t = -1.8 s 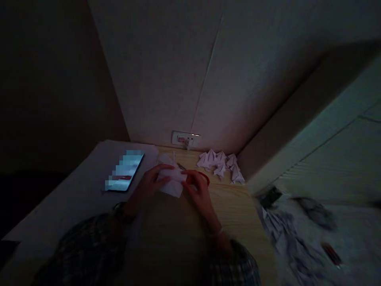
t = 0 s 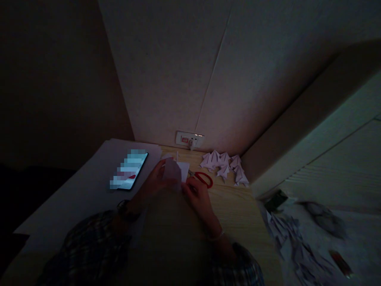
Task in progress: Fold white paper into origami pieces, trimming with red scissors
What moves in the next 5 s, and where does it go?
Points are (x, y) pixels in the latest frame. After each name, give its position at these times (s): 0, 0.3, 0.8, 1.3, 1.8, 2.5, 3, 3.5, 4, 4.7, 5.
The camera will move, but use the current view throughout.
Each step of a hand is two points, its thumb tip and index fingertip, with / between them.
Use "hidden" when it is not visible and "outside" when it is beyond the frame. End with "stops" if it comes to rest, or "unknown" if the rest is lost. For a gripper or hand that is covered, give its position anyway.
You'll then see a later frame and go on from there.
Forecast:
white folded origami paper: (176, 172) (177, 175) (181, 179) (181, 175) (178, 176) (176, 176) (178, 177) (178, 178) (178, 176) (178, 174) (177, 173)
left hand: (178, 180)/(172, 161) (178, 178)/(172, 162) (179, 180)/(176, 161) (178, 178)/(178, 178) (173, 173)/(177, 171) (173, 172)/(174, 169) (173, 175)/(177, 173) (174, 174)/(180, 171) (174, 177)/(179, 170) (174, 175)/(178, 168) (175, 173)/(169, 154)
right hand: (181, 183)/(184, 194) (187, 180)/(186, 192) (189, 177)/(191, 180) (188, 179)/(189, 178) (189, 182)/(183, 181) (180, 187)/(180, 174) (184, 182)/(181, 182) (182, 186)/(179, 182) (187, 185)/(181, 183) (186, 182)/(183, 183) (190, 179)/(189, 177)

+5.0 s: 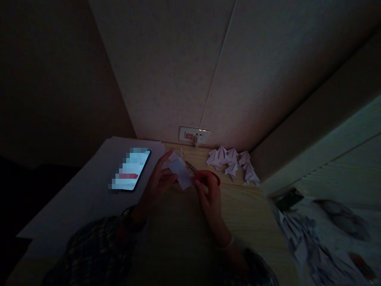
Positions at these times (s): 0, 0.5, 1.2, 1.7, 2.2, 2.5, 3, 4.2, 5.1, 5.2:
white folded origami paper: (181, 173) (183, 177) (188, 182) (186, 182) (188, 186) (188, 187) (187, 184) (184, 185) stops
left hand: (179, 173)/(172, 152) (182, 176)/(183, 163) (182, 181)/(191, 171) (183, 183)/(193, 174) (184, 185)/(196, 177) (183, 185)/(195, 176) (184, 184)/(189, 174) (184, 180)/(182, 179) (185, 178)/(179, 172) (185, 178)/(180, 173)
right hand: (196, 180)/(194, 177) (196, 180)/(191, 179) (199, 180)/(194, 179) (196, 181)/(190, 183) (198, 180)/(190, 183) (196, 183)/(191, 182) (192, 185)/(187, 185) (197, 177)/(196, 182) stops

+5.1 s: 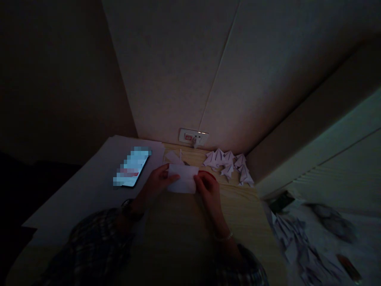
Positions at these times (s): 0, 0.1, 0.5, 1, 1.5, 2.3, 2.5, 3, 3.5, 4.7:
left hand: (183, 176)/(178, 171) (184, 176)/(179, 172) (180, 171)/(175, 172) (174, 166)/(173, 174) (182, 181)/(181, 175) (175, 167)/(172, 164) (175, 168)/(172, 165) (174, 168)/(172, 164) (171, 165)/(174, 164) (174, 166)/(176, 162)

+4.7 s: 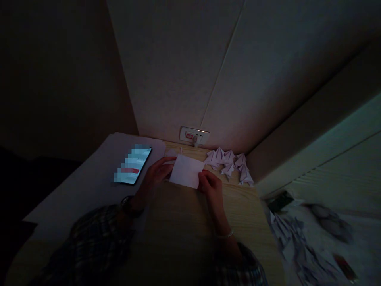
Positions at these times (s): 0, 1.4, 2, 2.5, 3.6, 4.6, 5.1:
white folded origami paper: (186, 172) (183, 179) (185, 179) (186, 182) (185, 179) stops
left hand: (175, 165)/(177, 160) (181, 173)/(184, 165) (186, 183)/(190, 165) (185, 183)/(192, 180) (181, 175)/(180, 179) (181, 173)/(180, 171) (180, 171)/(184, 166)
right hand: (198, 173)/(194, 180) (189, 184)/(182, 184) (187, 183)/(185, 184) (190, 178)/(193, 181) (197, 175)/(198, 177) (201, 174)/(201, 177) (198, 176)/(199, 178)

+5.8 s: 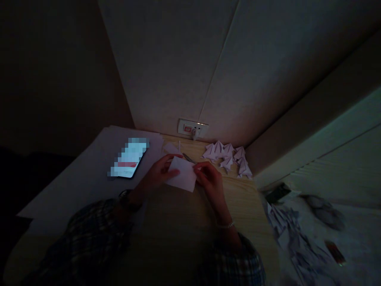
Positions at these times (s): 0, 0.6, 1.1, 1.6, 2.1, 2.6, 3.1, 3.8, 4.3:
white folded origami paper: (182, 174) (186, 170) (185, 178) (181, 168) (183, 170) (184, 167) (185, 176) (184, 172) (183, 172)
left hand: (182, 171)/(182, 159) (179, 162)/(182, 158) (182, 170)/(184, 161) (178, 161)/(172, 165) (175, 162)/(169, 161) (177, 165)/(171, 147) (177, 163)/(181, 163) (180, 166)/(178, 164) (179, 167)/(182, 164)
right hand: (195, 170)/(194, 170) (201, 166)/(203, 162) (195, 170)/(199, 169) (194, 167)/(193, 168) (197, 167)/(200, 168) (198, 167)/(205, 153) (201, 169)/(197, 173) (203, 164)/(200, 166) (191, 171)/(191, 169)

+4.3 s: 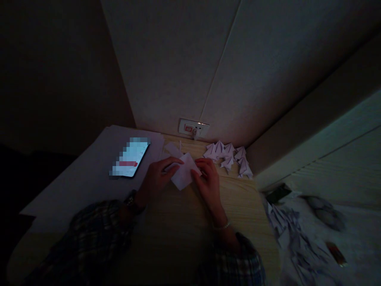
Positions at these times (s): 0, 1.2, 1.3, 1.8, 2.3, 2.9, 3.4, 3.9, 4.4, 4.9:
white folded origami paper: (184, 172) (180, 181) (179, 181) (180, 182) (181, 181) (183, 181) (187, 179) (190, 183) (195, 185) (193, 190)
left hand: (180, 166)/(183, 164) (184, 170)/(189, 170) (185, 170)/(190, 171) (186, 173)/(190, 172) (187, 172)/(188, 172) (188, 177)/(183, 179) (187, 176)/(191, 171) (187, 176)/(187, 180) (186, 181)/(189, 188) (186, 180)/(188, 186)
right hand: (192, 170)/(192, 169) (186, 175)/(184, 175) (186, 175)/(184, 176) (188, 175)/(185, 176) (190, 173)/(187, 171) (189, 171)/(195, 177) (190, 171)/(200, 176) (195, 167)/(197, 174) (194, 171)/(197, 176) (197, 169)/(201, 177)

